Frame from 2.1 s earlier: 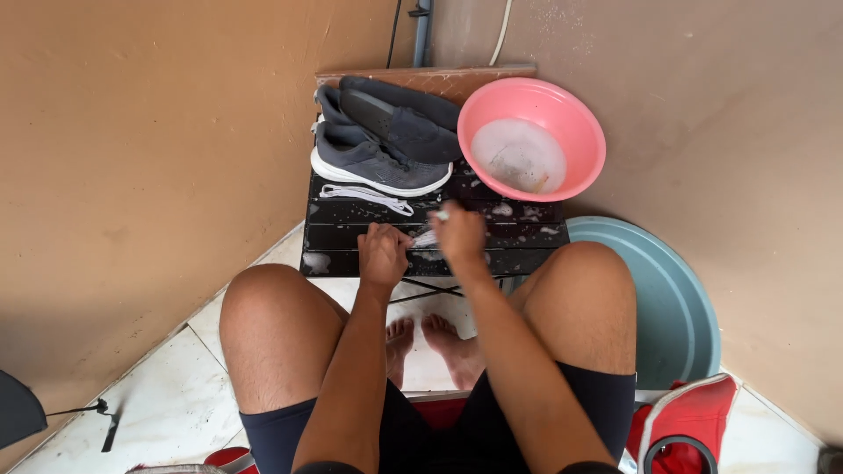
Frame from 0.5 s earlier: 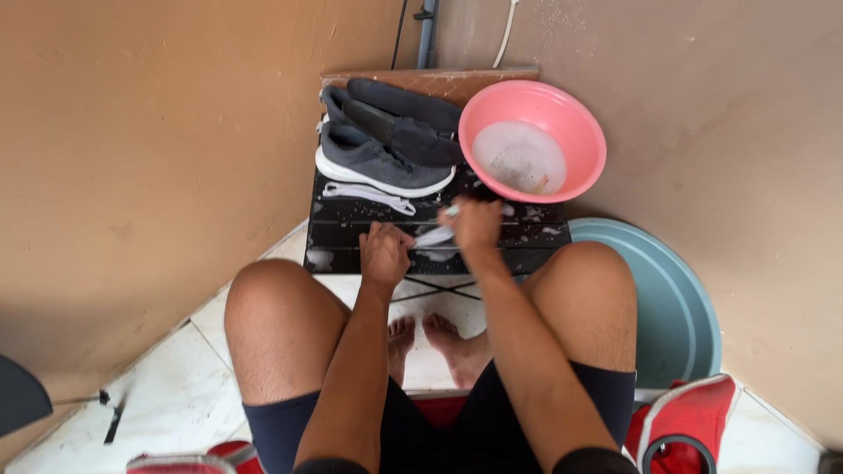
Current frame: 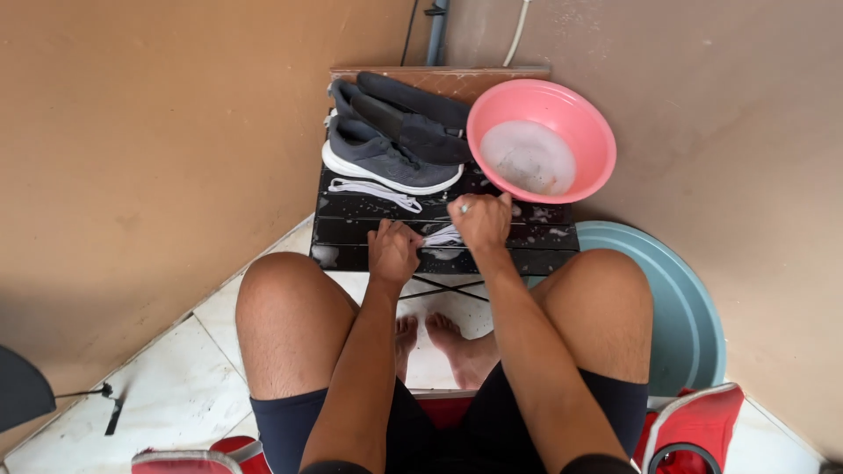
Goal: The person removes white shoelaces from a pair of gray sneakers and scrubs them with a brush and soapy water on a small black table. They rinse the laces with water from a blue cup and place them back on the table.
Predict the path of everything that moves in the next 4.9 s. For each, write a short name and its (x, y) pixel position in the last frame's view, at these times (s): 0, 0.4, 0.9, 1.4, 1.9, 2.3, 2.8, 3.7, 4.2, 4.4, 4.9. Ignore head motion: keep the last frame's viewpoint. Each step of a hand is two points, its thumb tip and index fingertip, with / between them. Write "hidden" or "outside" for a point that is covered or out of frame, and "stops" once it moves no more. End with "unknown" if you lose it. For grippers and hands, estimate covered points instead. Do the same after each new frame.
white shoelace: (444, 236) (449, 231) (451, 231) (431, 241) (448, 232) (443, 235) (438, 235) (467, 227) (438, 237) (479, 227) (484, 227)
mint green scrub brush: (474, 209) (475, 173) (513, 169) (445, 222) (491, 206) (491, 213) (473, 209) (422, 223) (489, 224) (436, 209) (442, 217)
right hand: (461, 197)/(467, 214) (471, 152)/(477, 176) (502, 156)/(509, 161) (434, 221)/(439, 225) (471, 211)/(480, 212) (462, 215)/(472, 219) (452, 205)/(462, 212) (400, 224)/(410, 226) (453, 212)/(457, 217) (420, 211)/(424, 209) (428, 222)/(433, 219)

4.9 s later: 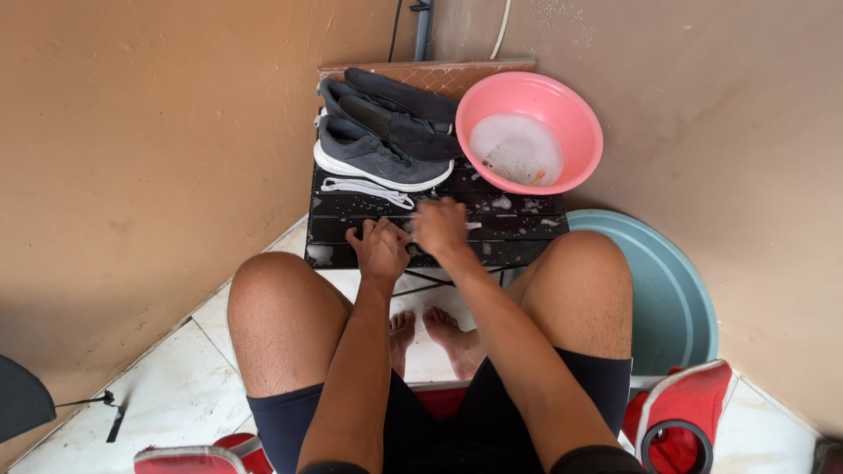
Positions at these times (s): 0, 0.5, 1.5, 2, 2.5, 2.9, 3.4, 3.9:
white shoelace: (470, 225) (431, 231) (462, 225) (431, 233) (433, 230) (438, 219) (431, 234) (416, 232)
mint green scrub brush: (428, 217) (493, 216) (419, 220) (493, 220) (473, 200) (535, 146) (513, 165) (513, 165)
left hand: (401, 238)/(402, 243) (409, 240)/(404, 244) (402, 242)/(398, 244) (404, 242)/(399, 247) (406, 245)/(400, 246) (416, 232)/(405, 229) (435, 226)/(450, 237) (413, 224)/(414, 220)
right hand: (414, 222)/(419, 219) (452, 201)/(460, 205) (403, 224)/(409, 225) (454, 210)/(459, 212) (453, 196)/(462, 197) (512, 129)/(524, 139) (469, 203)/(473, 202) (409, 243)/(425, 226)

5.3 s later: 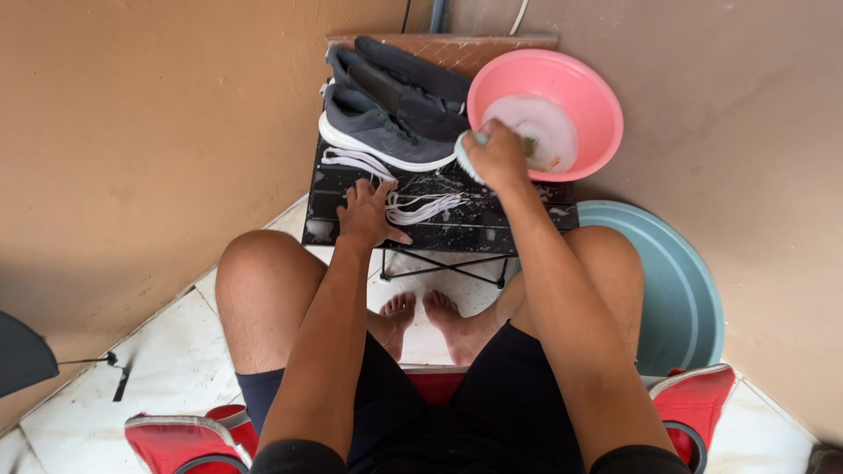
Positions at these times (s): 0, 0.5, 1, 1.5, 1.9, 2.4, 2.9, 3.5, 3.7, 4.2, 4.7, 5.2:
white shoelace: (421, 209) (402, 216) (428, 212) (428, 205) (437, 207) (437, 207) (433, 208) (414, 215) (424, 207) (420, 209) (415, 211) (410, 213)
mint green scrub brush: (470, 155) (443, 238) (449, 197) (459, 187) (471, 189) (483, 181) (466, 178) (429, 194) (453, 183) (406, 200) (408, 207) (434, 192)
left hand: (409, 243)/(392, 189) (375, 196)/(374, 190) (420, 218)/(423, 197) (409, 214)/(407, 211) (411, 216)/(409, 217) (407, 218)/(397, 219) (405, 221)/(395, 221) (398, 218)/(394, 222) (399, 220)/(393, 223) (391, 218)/(387, 223) stops
right hand: (467, 133)/(479, 136) (418, 217)/(411, 203) (434, 188)/(449, 181) (444, 187)/(459, 179) (453, 185)/(457, 187) (469, 177)/(479, 182) (447, 172)/(461, 176) (412, 191)/(425, 197) (434, 180)/(448, 185) (385, 198)/(395, 204) (393, 205)/(398, 213) (421, 194)/(426, 199)

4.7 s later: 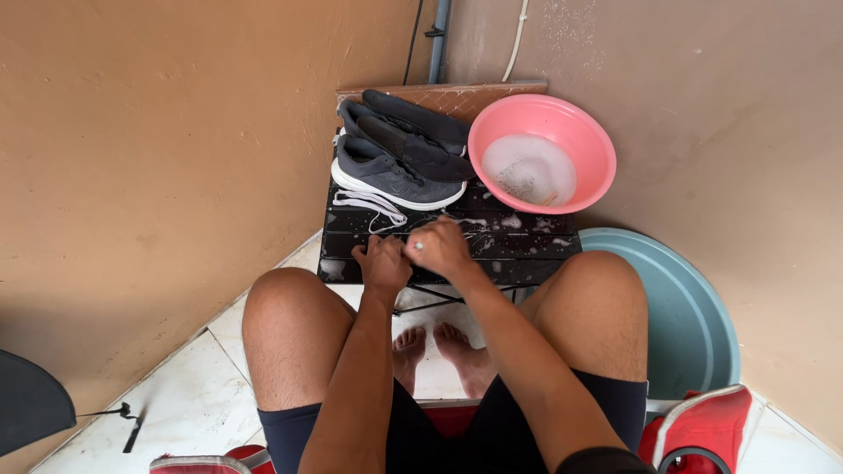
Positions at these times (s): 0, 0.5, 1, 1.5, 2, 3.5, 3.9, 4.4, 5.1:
white shoelace: (430, 248) (426, 251) (438, 245) (430, 249) (457, 239) (444, 256) (448, 255) (443, 254) (445, 247)
mint green scrub brush: (425, 245) (448, 230) (468, 213) (443, 224) (413, 243) (485, 218) (501, 229) (458, 226) (495, 224)
right hand: (410, 244)/(415, 251) (435, 232)/(440, 237) (450, 219)/(459, 223) (426, 227)/(430, 231) (393, 241)/(403, 247) (456, 217)/(462, 223) (471, 218)/(476, 226) (442, 229)/(449, 236) (464, 215)/(465, 222)

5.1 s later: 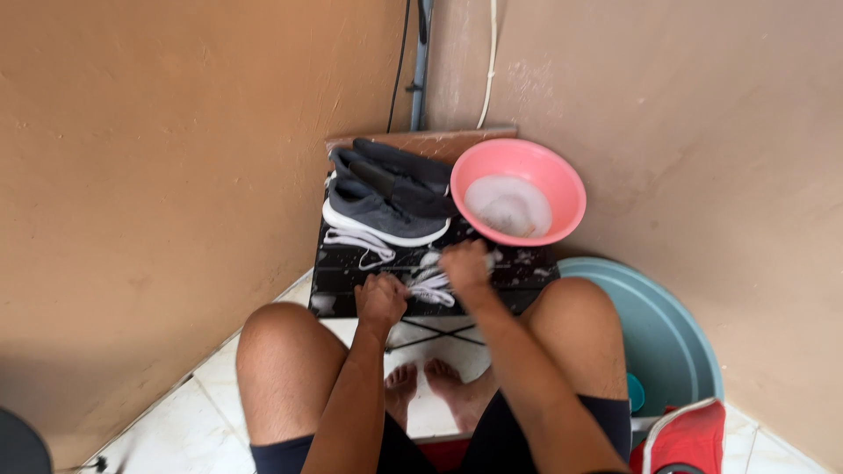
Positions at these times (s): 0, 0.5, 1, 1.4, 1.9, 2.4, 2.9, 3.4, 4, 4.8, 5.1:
white shoelace: (429, 287) (427, 283) (450, 290) (455, 288) (457, 290) (431, 288) (437, 261) (441, 238) (431, 283) (409, 289) (408, 288)
mint green scrub brush: (477, 262) (473, 250) (531, 222) (525, 226) (530, 214) stops
left hand: (403, 288)/(402, 296) (398, 290)/(397, 295) (430, 290)/(420, 277) (442, 301)/(443, 280) (452, 287)/(451, 272) (428, 293)/(423, 290) (430, 266)/(432, 271) (433, 249)/(430, 246) (411, 277)/(404, 284) (406, 284)/(393, 282) (400, 276)/(385, 276)
right hand: (446, 255)/(447, 262) (461, 242)/(467, 256) (507, 207)/(527, 203) (509, 214)/(520, 212) (477, 230)/(476, 234) (436, 300)/(437, 292) (444, 256)/(443, 263) (458, 231)/(461, 240) (452, 279)/(455, 278) (408, 311)/(411, 302) (410, 305)/(410, 280)

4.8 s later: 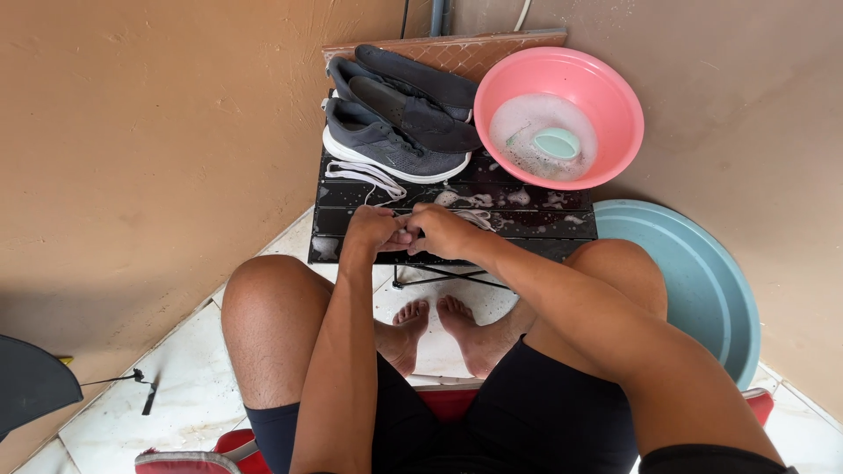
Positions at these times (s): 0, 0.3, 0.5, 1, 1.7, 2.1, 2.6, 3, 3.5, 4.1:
white shoelace: (411, 225) (410, 223) (409, 220) (434, 219) (454, 219) (451, 221) (445, 214) (445, 214) (473, 203) (442, 216)
mint green scrub brush: (556, 144) (556, 144) (556, 144) (556, 144) (544, 147) (448, 191) (484, 197) (486, 188) (429, 200) (489, 194)
left hand: (408, 219)/(395, 215) (400, 211)/(387, 209) (397, 208)/(386, 205) (425, 229)/(419, 205) (428, 220)/(421, 212) (430, 226)/(421, 220) (420, 220)/(412, 222) (418, 217)/(412, 221) (418, 225)/(411, 225) (416, 225)/(412, 230)
right hand: (408, 249)/(411, 239) (412, 242)/(412, 215) (412, 237)/(412, 227) (453, 218)/(457, 218) (542, 148)/(555, 140) (445, 178)/(451, 197) (467, 193)/(481, 194) (469, 183)/(486, 186) (406, 198)/(420, 202) (463, 186)/(479, 187)

